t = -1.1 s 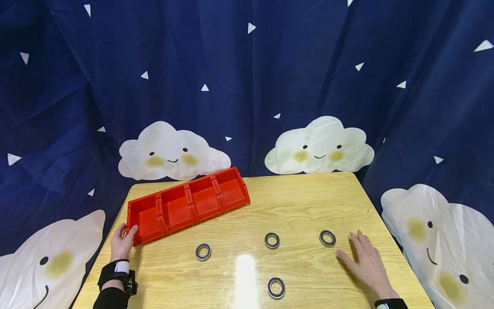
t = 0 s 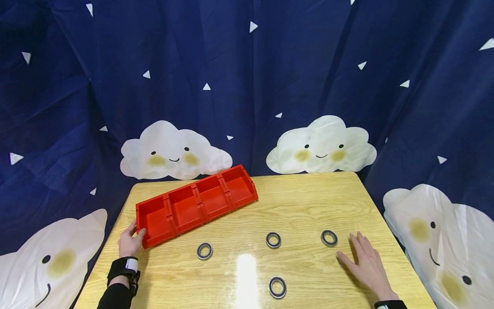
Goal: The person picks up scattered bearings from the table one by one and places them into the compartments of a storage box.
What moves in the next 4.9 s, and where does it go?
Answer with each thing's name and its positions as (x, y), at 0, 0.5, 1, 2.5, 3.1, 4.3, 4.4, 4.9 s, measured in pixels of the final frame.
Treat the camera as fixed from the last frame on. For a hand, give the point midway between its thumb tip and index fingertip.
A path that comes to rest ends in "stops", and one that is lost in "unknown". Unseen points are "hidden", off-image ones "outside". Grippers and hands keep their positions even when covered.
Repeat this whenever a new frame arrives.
red four-compartment storage box: (198, 204) (208, 202) (210, 204) (255, 205) stops
left hand: (142, 224) (154, 220) (154, 221) (199, 206) (203, 206) (196, 225) (196, 228) (199, 230)

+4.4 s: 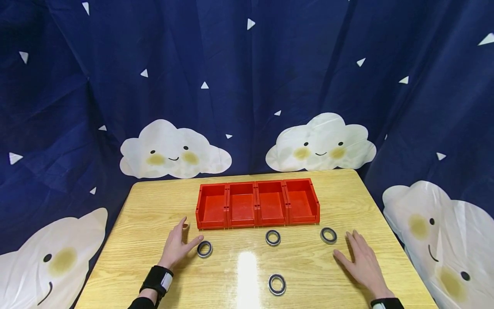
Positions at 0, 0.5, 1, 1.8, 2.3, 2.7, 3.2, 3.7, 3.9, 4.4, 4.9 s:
black and silver ring bearing: (328, 235) (328, 235) (328, 235) (329, 235) (330, 235) (330, 232) (327, 222) (319, 209) (316, 205) (307, 199) (301, 197)
right hand: (343, 242) (336, 238) (331, 235) (330, 235) (330, 236) (331, 233) (327, 224) (320, 212) (317, 208) (308, 200) (303, 199)

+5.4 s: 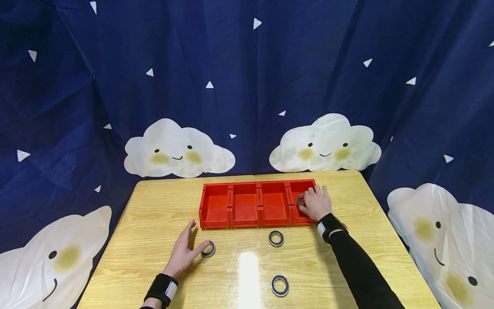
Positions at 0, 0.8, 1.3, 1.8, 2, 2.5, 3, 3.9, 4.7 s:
right hand: (305, 202) (303, 205) (305, 207) (302, 201) (303, 196) (306, 195) (307, 204) (288, 234) (278, 237)

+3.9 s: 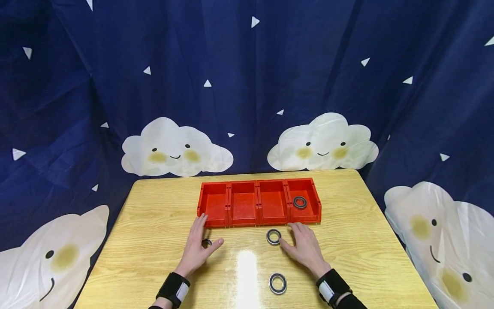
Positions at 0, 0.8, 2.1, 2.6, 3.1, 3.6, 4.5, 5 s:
black and silver ring bearing: (274, 237) (274, 237) (276, 238) (277, 233) (277, 226) (277, 217) (273, 202) (272, 201)
right hand: (286, 232) (277, 236) (277, 238) (278, 233) (278, 225) (278, 216) (275, 204) (274, 204)

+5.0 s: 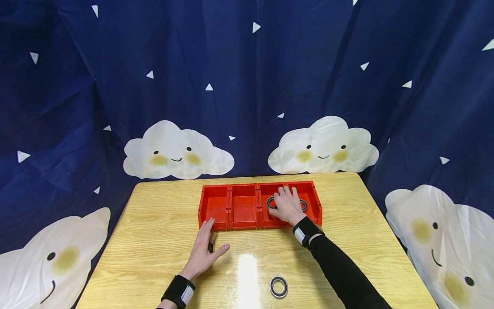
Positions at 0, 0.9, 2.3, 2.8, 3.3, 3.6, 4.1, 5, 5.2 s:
black and silver ring bearing: (279, 288) (279, 288) (279, 288) (279, 288) (279, 288) (279, 288) (279, 288) (276, 278) (271, 270)
right hand: (275, 206) (274, 210) (272, 203) (289, 218) (297, 233) stops

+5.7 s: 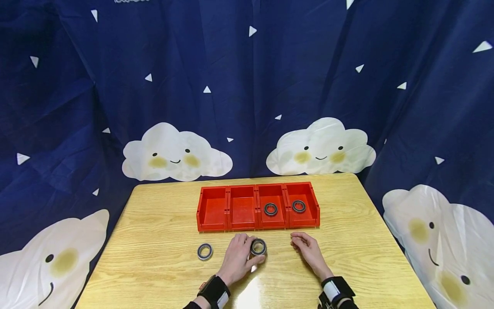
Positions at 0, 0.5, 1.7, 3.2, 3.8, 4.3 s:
black and silver ring bearing: (258, 248) (250, 231) (243, 207) stops
left hand: (262, 247) (255, 232) (246, 207) (246, 207) (246, 207) (233, 192)

